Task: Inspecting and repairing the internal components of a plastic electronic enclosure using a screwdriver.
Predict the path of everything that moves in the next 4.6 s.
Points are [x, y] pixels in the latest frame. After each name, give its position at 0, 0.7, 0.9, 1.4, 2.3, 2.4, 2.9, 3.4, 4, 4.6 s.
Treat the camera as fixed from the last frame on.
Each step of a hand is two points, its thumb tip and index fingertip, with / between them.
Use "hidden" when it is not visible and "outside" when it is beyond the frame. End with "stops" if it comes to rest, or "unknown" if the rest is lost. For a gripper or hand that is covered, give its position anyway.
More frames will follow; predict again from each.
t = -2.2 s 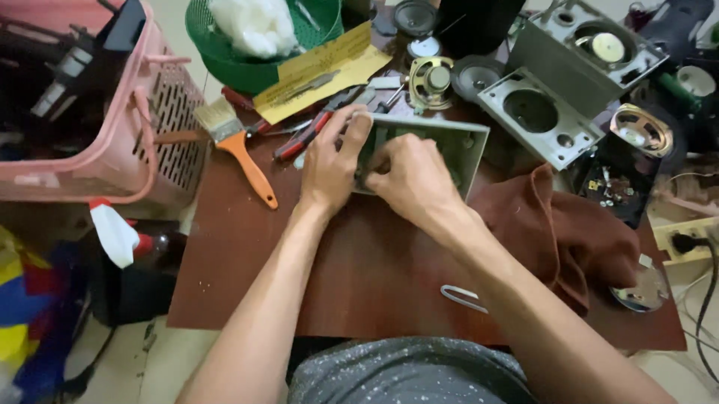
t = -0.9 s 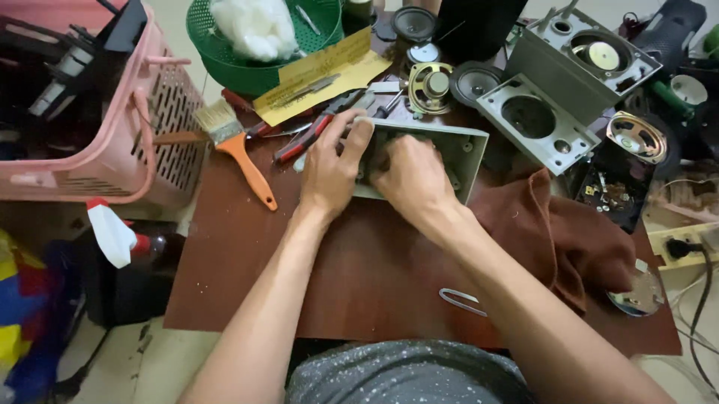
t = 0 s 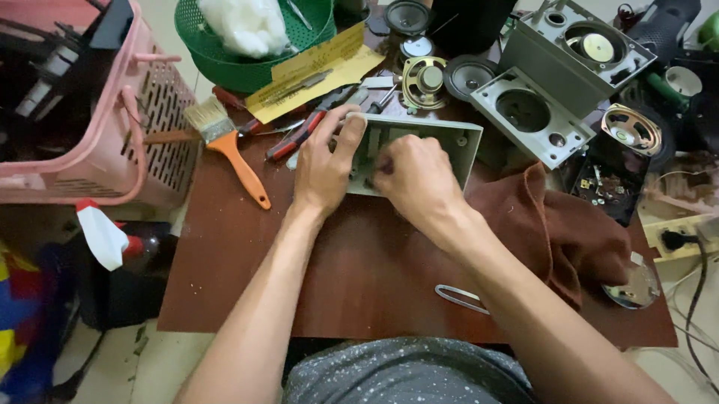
gray plastic enclosure shell: [416, 155] [422, 158] [420, 157] [420, 160] [377, 102] [373, 101] [378, 103] [399, 133] [399, 133] [391, 120]
small gray sandpaper piece: hidden [389, 186] [368, 188] [365, 195] [440, 170] [429, 174] [421, 147] hidden hidden [437, 182]
left hand: [363, 119]/[363, 110] [370, 122]/[367, 112] [366, 120]/[365, 115] [365, 124]/[357, 118] [301, 108]/[317, 100] [296, 106]/[312, 97] [301, 106]/[319, 99] [344, 110]/[339, 107] [345, 110]/[338, 109] [323, 106]/[331, 119]
right hand: [379, 176]/[378, 173] [390, 178]/[388, 176] [371, 184]/[371, 182] [368, 189]/[369, 183] [439, 164]/[445, 157] [435, 172]/[436, 163] [432, 142]/[434, 138] [444, 146]/[445, 149] [442, 145]/[445, 152] [438, 142]/[446, 145]

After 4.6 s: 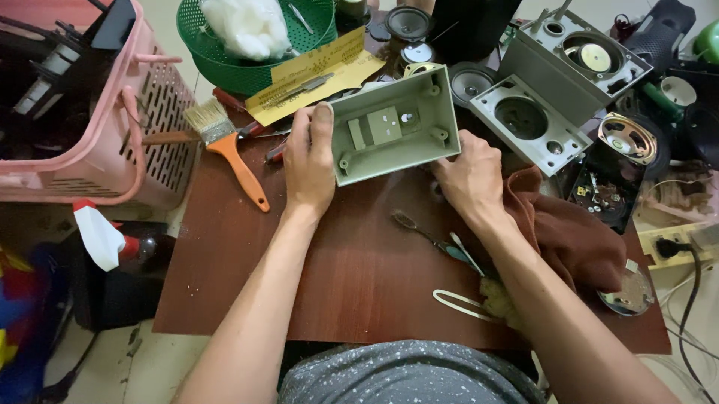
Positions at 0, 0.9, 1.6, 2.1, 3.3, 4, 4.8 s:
gray plastic enclosure shell: [392, 126] [385, 126] [376, 97] [427, 134] [437, 95] [425, 112] [424, 115]
small gray sandpaper piece: [436, 187] [470, 139] hidden hidden hidden hidden hidden
blue toothbrush: [440, 244] [440, 244] [440, 244] [440, 244] [440, 244] [432, 232] [403, 174]
left hand: [325, 110]/[332, 124] [367, 166]/[336, 115] [340, 145]/[297, 81] [372, 126]/[355, 81] [381, 204]/[374, 195] [378, 204]/[385, 190] [402, 191]/[393, 179]
right hand: [438, 147]/[446, 151] [483, 128]/[483, 129] [482, 121]/[471, 127] [494, 70]/[456, 98] [505, 88]/[460, 90] [484, 97]/[445, 98] [482, 100]/[450, 110]

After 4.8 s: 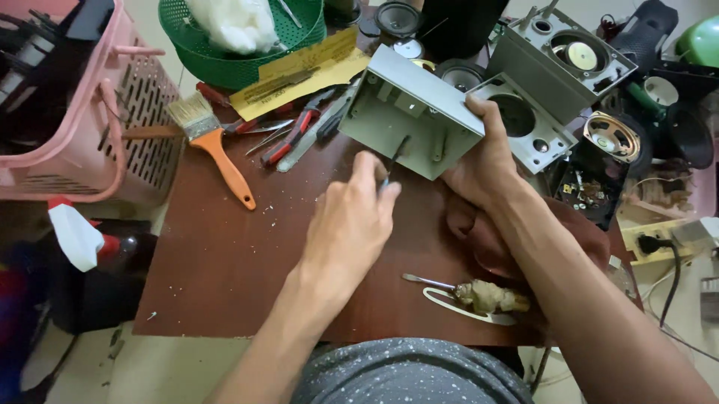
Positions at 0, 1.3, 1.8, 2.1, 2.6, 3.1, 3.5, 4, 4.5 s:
gray plastic enclosure shell: [411, 112] [407, 115] [423, 104] [409, 108] [411, 108] [407, 109] [406, 111] [404, 110] [404, 86]
blue toothbrush: [389, 172] [416, 184] [339, 194] [348, 195] [383, 171] [377, 177] [332, 159] [297, 165] [301, 181]
left hand: [388, 189]/[380, 176] [392, 213]/[414, 209] [331, 235]/[340, 204] [334, 236]/[350, 205] [374, 219]/[384, 181] [363, 212]/[377, 185] [328, 203]/[336, 166] [331, 192]/[319, 175] [424, 172]/[416, 167]
right hand: [468, 97]/[437, 107] [460, 102]/[429, 110] [479, 104]/[443, 108] [471, 101]/[439, 108] [470, 96]/[433, 105] [468, 95]/[430, 104] [466, 94]/[429, 102] [467, 89]/[421, 103] [464, 93]/[420, 130]

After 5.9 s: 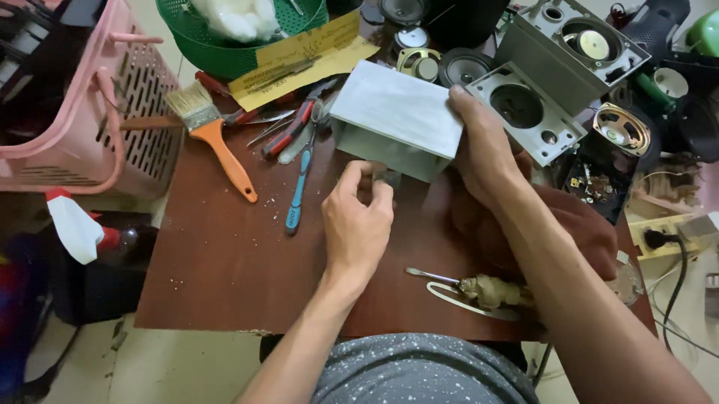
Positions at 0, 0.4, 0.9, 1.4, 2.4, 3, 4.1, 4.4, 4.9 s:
small gray sandpaper piece: [390, 178] [405, 169] [413, 178] [415, 171] hidden hidden [417, 177] stops
left hand: [377, 185]/[385, 178] [402, 171]/[406, 159] [415, 195]/[419, 190] [413, 183]/[420, 190] [411, 192]/[417, 196] [411, 189]/[416, 189] [414, 201]/[420, 195] [413, 199]/[420, 192] [414, 189]/[420, 185]
right hand: [449, 86]/[436, 98] [432, 111]/[456, 79] [420, 131]/[441, 93] stops

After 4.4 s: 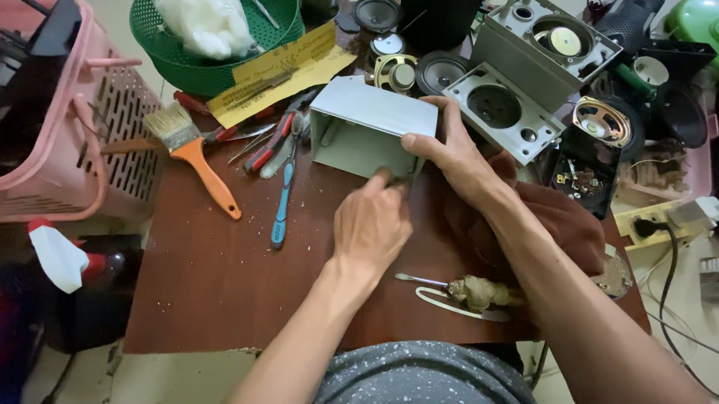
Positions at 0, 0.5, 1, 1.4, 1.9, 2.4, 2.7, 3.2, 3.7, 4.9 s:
small gray sandpaper piece: [399, 181] [398, 182] [398, 182] [398, 184] [397, 186] [399, 182] [399, 182] [382, 177] [365, 171] [334, 160]
left hand: [396, 204]/[404, 197] [397, 194]/[404, 189] [395, 197]/[399, 202] [394, 188]/[398, 192] [397, 204]/[403, 201] [399, 200]/[401, 195] [399, 199]/[404, 197] [399, 192]/[403, 185] [364, 192]/[367, 188] [329, 184]/[333, 189]

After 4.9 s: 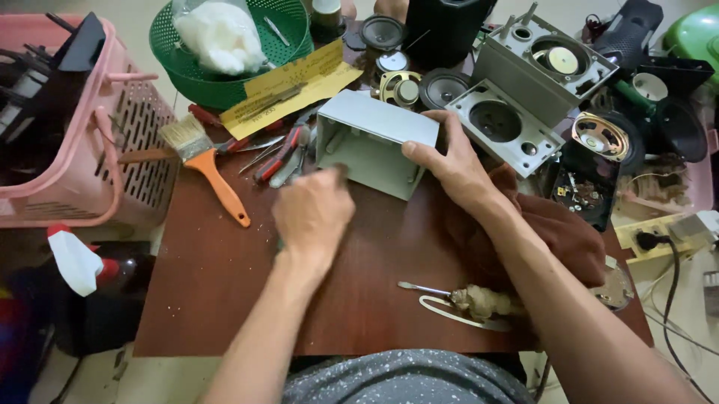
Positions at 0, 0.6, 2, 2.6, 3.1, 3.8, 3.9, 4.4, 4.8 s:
gray plastic enclosure shell: [376, 144] [379, 136] [397, 152] [397, 163] stops
small gray sandpaper piece: [339, 172] [342, 174] hidden [340, 203] [340, 203] [340, 203] [340, 203] [340, 203] hidden
wooden-handled knife: [153, 154] [153, 154] [153, 154] [157, 155] [135, 161] [143, 160] [139, 158] [154, 179] [308, 124]
orange-handled paintbrush: [204, 164] [204, 164] [204, 164] [204, 164] [204, 164] [227, 175] [239, 173] [260, 177] [260, 177]
left hand: [335, 195]/[338, 199] [340, 183]/[344, 173] [340, 212]/[339, 197] [179, 154]/[144, 152] [166, 157]/[153, 145] [174, 153]/[138, 149] [175, 149]/[140, 175] [177, 160]/[161, 164] [342, 149]/[327, 149]
right hand: [402, 145]/[422, 112] [405, 105]/[420, 117] [412, 145]/[455, 118] [424, 164]/[461, 125] [421, 170]/[452, 132] [419, 167]/[453, 129] [416, 163]/[452, 129] [415, 172]/[464, 124] [418, 205]/[444, 175]

